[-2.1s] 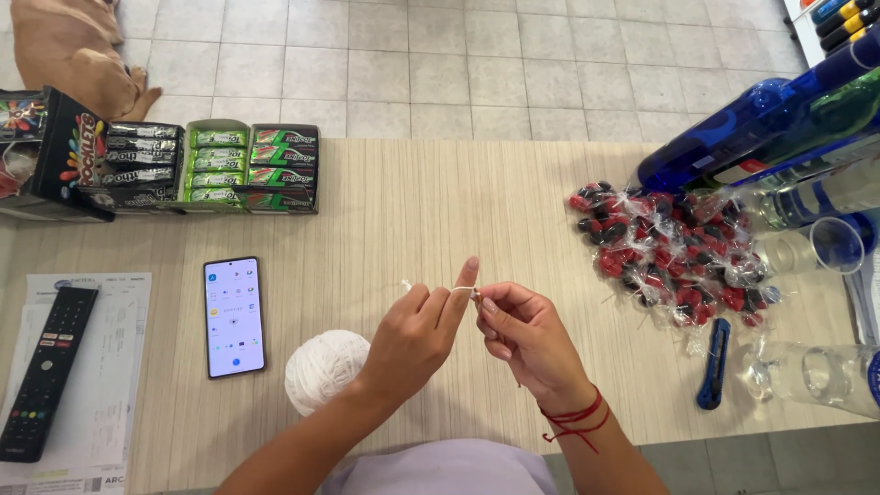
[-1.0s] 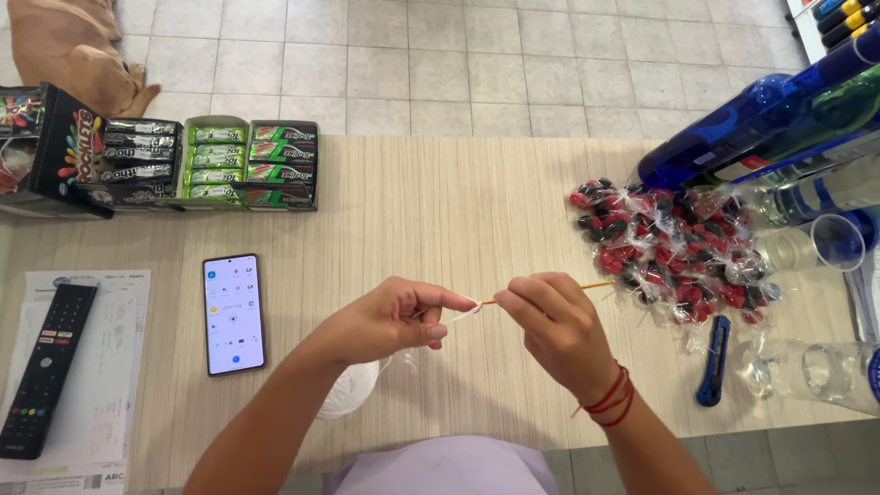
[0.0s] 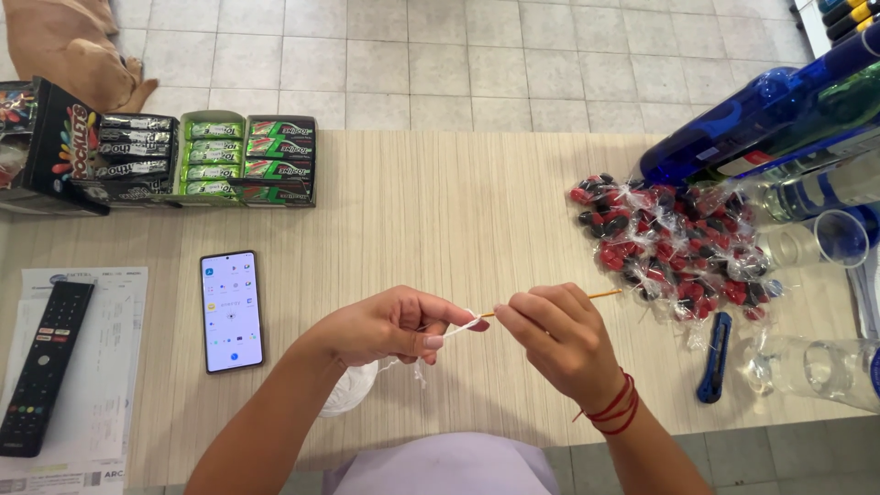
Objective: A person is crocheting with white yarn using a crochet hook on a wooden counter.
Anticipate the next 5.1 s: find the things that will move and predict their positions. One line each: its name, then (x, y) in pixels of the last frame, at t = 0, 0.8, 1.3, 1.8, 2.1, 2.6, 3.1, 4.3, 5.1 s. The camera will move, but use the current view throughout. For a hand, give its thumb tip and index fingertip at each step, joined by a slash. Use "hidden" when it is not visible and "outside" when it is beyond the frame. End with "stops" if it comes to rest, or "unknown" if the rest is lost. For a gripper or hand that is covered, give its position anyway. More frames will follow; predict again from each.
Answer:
gold crochet hook: (546, 304) (478, 311) (481, 304) (485, 304) (486, 305) (537, 301) (542, 299) (472, 324) (473, 309)
white yarn strand with crochet chain: (462, 327) (467, 311) (470, 294) (472, 310) (469, 312) (462, 319) (459, 327) (458, 312) (465, 306)
left hand: (443, 347)/(473, 324) (455, 340)/(486, 301) (439, 308)/(476, 270) (465, 362)/(489, 288) (461, 359)/(492, 296) (437, 359)/(474, 310) (437, 353)/(474, 319) (469, 328)/(475, 314) (454, 312)/(472, 276)
right hand: (523, 308)/(499, 317) (488, 317)/(474, 310) (484, 308)/(476, 309) (493, 306)/(489, 304) (497, 299)/(492, 301) (520, 296)/(496, 305) (515, 298)/(499, 309) (479, 330)/(465, 320) (476, 314)/(468, 313)

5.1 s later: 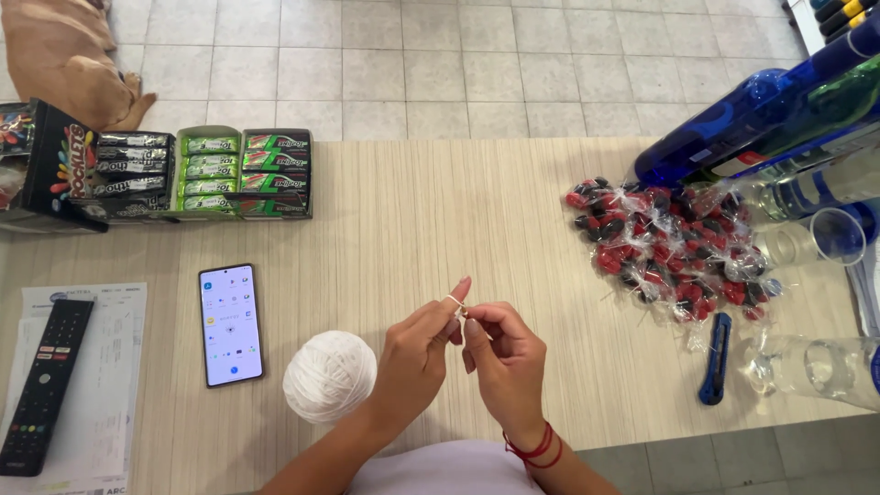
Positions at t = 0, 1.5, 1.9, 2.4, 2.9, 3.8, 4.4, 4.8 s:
gold crochet hook: (467, 315) (524, 325) (528, 327) (526, 313) (525, 316) (472, 319) (467, 314) (463, 312)
white yarn strand with crochet chain: (459, 312) (451, 316) (454, 324) (457, 330) (458, 326) (460, 316) (459, 308) (452, 299)
left hand: (449, 319)/(466, 282) (445, 327)/(455, 342) (450, 332)/(473, 331) (442, 333)/(467, 337) (441, 339)/(462, 328) (453, 325)/(465, 334) (454, 324)/(466, 313) (434, 304)/(454, 278)
right hand: (470, 320)/(462, 319) (481, 318)/(475, 315) (481, 319)/(482, 332) (495, 317)/(485, 329) (501, 312)/(485, 330) (481, 325)/(466, 314) (473, 321)/(463, 314) (466, 316)/(456, 312)

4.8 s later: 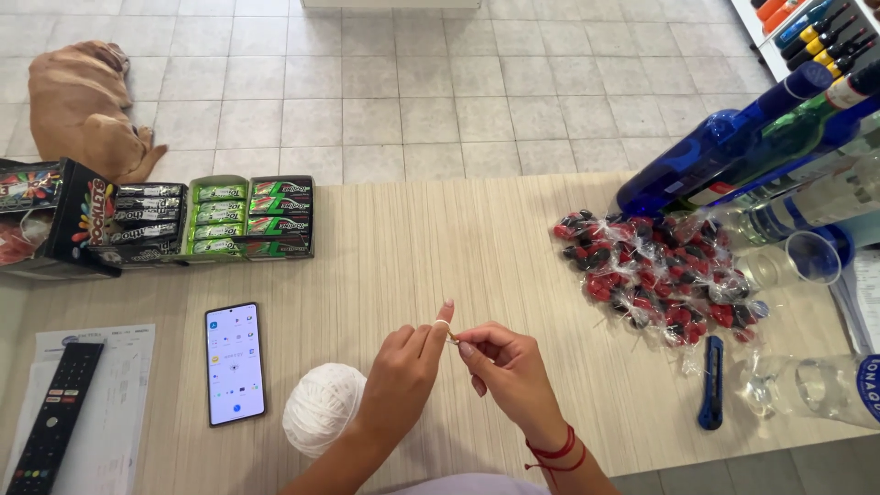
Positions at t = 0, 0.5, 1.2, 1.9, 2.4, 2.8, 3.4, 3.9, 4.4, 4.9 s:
gold crochet hook: (458, 342) (462, 330) (509, 337) (472, 348) (462, 334) (462, 319) (463, 318) (465, 331) (456, 331) (467, 321)
white yarn strand with crochet chain: (447, 330) (452, 330) (450, 338) (454, 346) (452, 328) (456, 313) (450, 332) (452, 339) (452, 337) (458, 316)
left hand: (430, 336)/(448, 310) (441, 352)/(466, 313) (443, 356)/(470, 324) (439, 359)/(460, 361) (452, 342)/(461, 336) (454, 326)/(458, 329) (448, 318)/(436, 302) (444, 333)/(435, 348) (432, 329)/(451, 317) (465, 328)/(467, 322)
right hand: (461, 346)/(451, 342) (467, 335)/(463, 334) (500, 331)/(475, 332) (477, 342)/(461, 345) (471, 339)/(458, 333) (463, 321)/(455, 325) (469, 327)/(463, 332) (470, 338)/(466, 340) (464, 342)/(460, 341) (469, 328)/(465, 329)

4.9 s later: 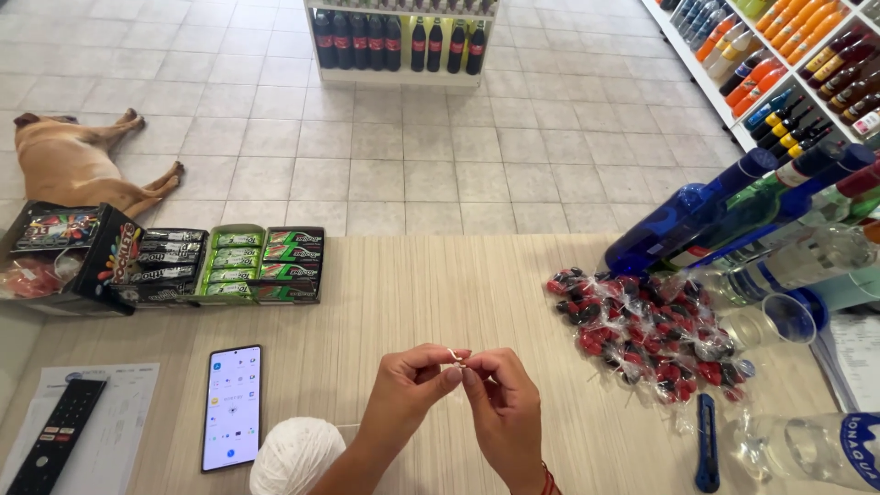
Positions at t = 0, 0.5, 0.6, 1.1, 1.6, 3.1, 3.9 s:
gold crochet hook: (463, 363) (502, 372) (509, 372) (521, 377) (517, 366) (460, 372) (462, 365)
white yarn strand with crochet chain: (455, 359) (449, 359) (450, 360) (452, 378) (455, 375) (454, 366) (454, 365)
left hand: (462, 370)/(464, 365) (448, 366)/(454, 364) (450, 370)/(456, 368) (455, 379)/(471, 383) (451, 377)/(465, 381) (448, 377)/(456, 378) (444, 373)/(463, 367)
right hand: (466, 369)/(462, 371) (478, 364)/(474, 359) (492, 363)/(480, 362) (486, 376)/(480, 372) (489, 365)/(480, 371) (466, 379)/(457, 371) (470, 367)/(468, 366)

